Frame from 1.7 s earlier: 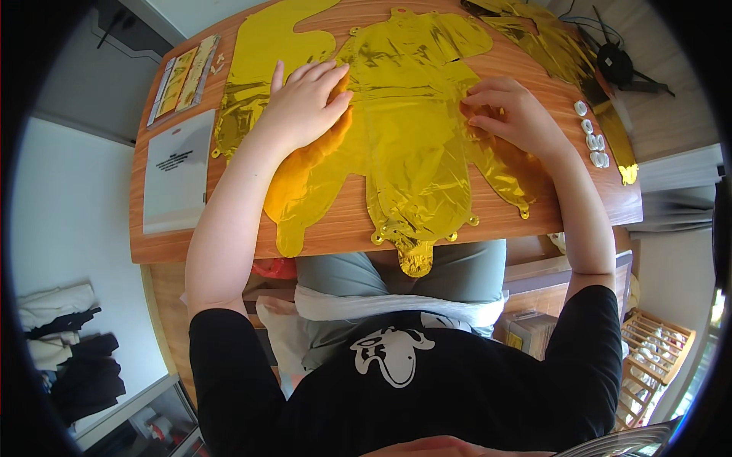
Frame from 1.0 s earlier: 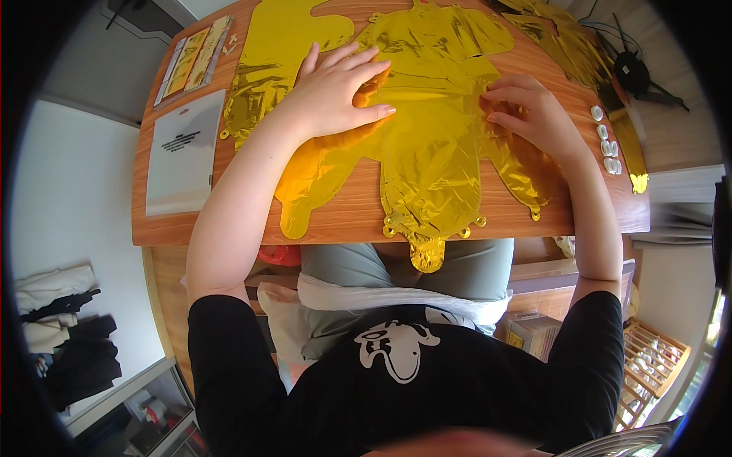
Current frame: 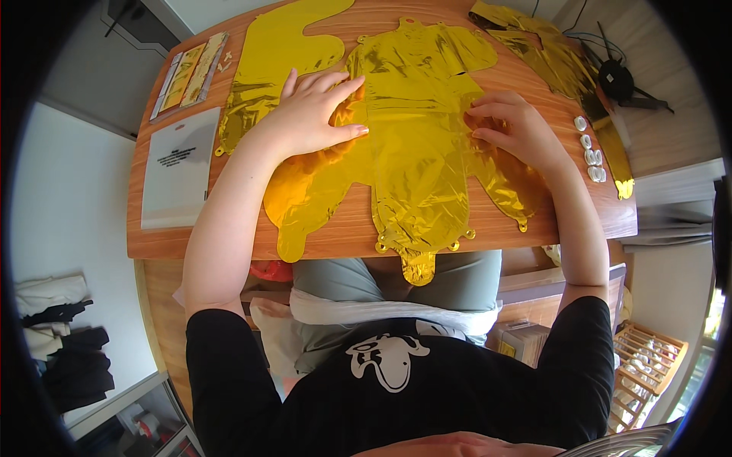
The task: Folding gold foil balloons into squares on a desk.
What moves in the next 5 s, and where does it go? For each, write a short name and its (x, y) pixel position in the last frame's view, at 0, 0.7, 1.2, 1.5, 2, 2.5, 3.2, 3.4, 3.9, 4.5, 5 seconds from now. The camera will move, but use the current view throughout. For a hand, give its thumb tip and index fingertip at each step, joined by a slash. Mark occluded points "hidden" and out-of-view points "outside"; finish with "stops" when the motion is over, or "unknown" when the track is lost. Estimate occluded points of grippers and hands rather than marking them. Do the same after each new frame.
left hand: (359, 129)/(358, 77) (388, 120)/(380, 61) (384, 123)/(382, 75) stops

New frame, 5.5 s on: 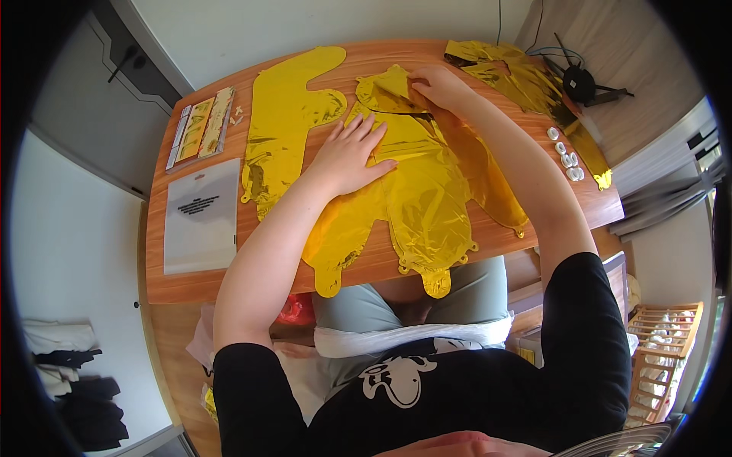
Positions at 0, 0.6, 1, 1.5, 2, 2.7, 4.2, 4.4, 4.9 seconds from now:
right hand: (415, 84)/(409, 75) (402, 89)/(402, 76) (396, 98)/(402, 71) (392, 102)/(402, 69) (428, 89)/(440, 66) (524, 198)/(527, 182) (430, 140)/(427, 124) (428, 150)/(425, 123) (435, 146)/(420, 118)

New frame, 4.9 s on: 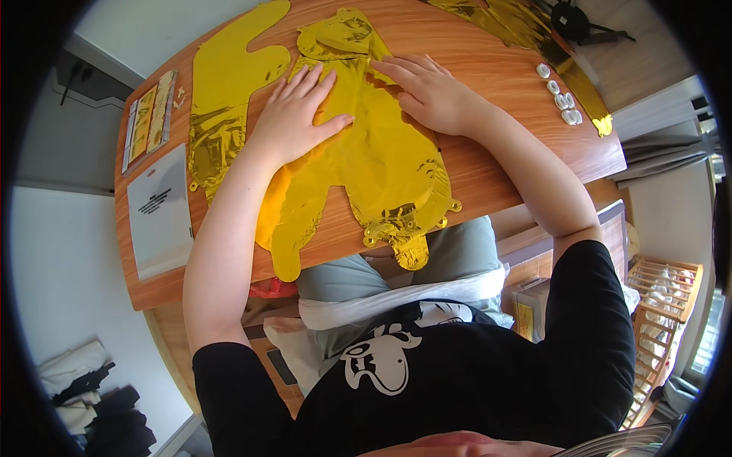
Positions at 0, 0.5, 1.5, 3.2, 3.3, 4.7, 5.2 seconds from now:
right hand: (401, 92)/(379, 61) (392, 98)/(382, 56) (381, 107)/(381, 57) (376, 104)/(380, 57) (376, 104)/(380, 57) unknown

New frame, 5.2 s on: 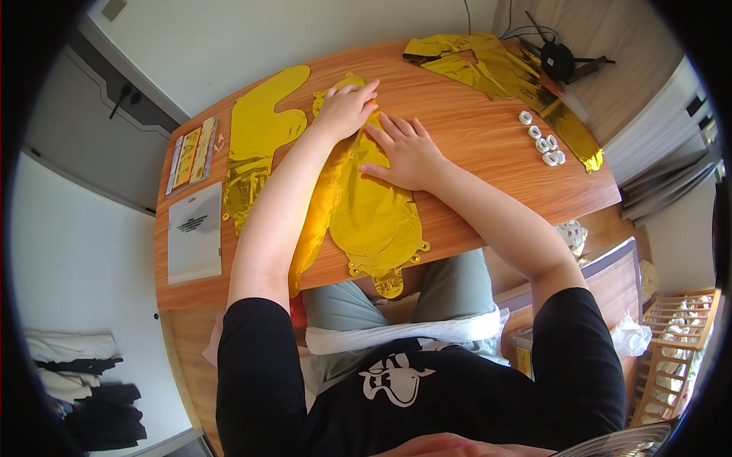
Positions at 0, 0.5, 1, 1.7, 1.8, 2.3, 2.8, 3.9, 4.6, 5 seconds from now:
left hand: (374, 103)/(378, 80) (367, 88)/(365, 66) (396, 217)/(403, 199) (342, 206)/(353, 189) (341, 219)/(351, 200) (345, 219)/(356, 205) (327, 221)/(356, 216) (376, 227)/(371, 168) (377, 230)/(362, 155) (374, 240)/(365, 156)

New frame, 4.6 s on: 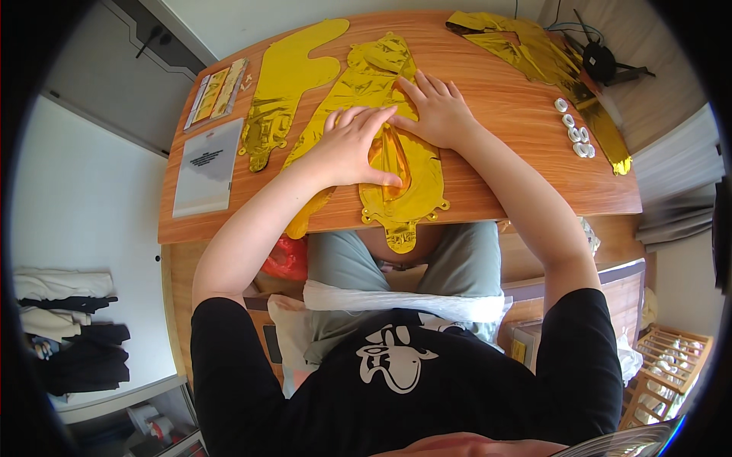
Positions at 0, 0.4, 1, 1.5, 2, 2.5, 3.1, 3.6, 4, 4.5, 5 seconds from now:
left hand: (396, 184)/(393, 107) (391, 194)/(395, 109) (391, 198)/(384, 113) (393, 178)/(394, 110) (390, 197)/(392, 138) (352, 181)/(338, 132) (290, 196)/(278, 187) (362, 150)/(358, 109) (400, 119)/(413, 97) (376, 121)/(371, 76) (381, 126)/(377, 85)

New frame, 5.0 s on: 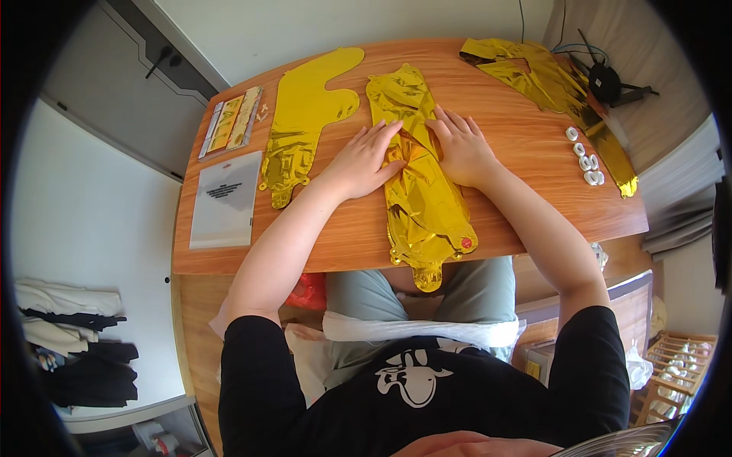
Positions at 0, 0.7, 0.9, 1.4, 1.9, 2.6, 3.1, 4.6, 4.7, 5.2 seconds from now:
left hand: (403, 162)/(398, 121) (405, 166)/(403, 131) (406, 176)/(405, 132) (412, 183)/(410, 131) (412, 187)/(410, 134) (407, 182)/(411, 135) (406, 168)/(411, 134) (375, 146)/(367, 85) (374, 147)/(366, 83) (406, 165)/(414, 133)
right hand: (428, 154)/(432, 119) (440, 143)/(433, 119) (443, 148)/(433, 122) (443, 151)/(432, 122) (442, 152)/(432, 121) (410, 212)/(397, 205) (411, 223)/(393, 214) (404, 229)/(384, 216) stops

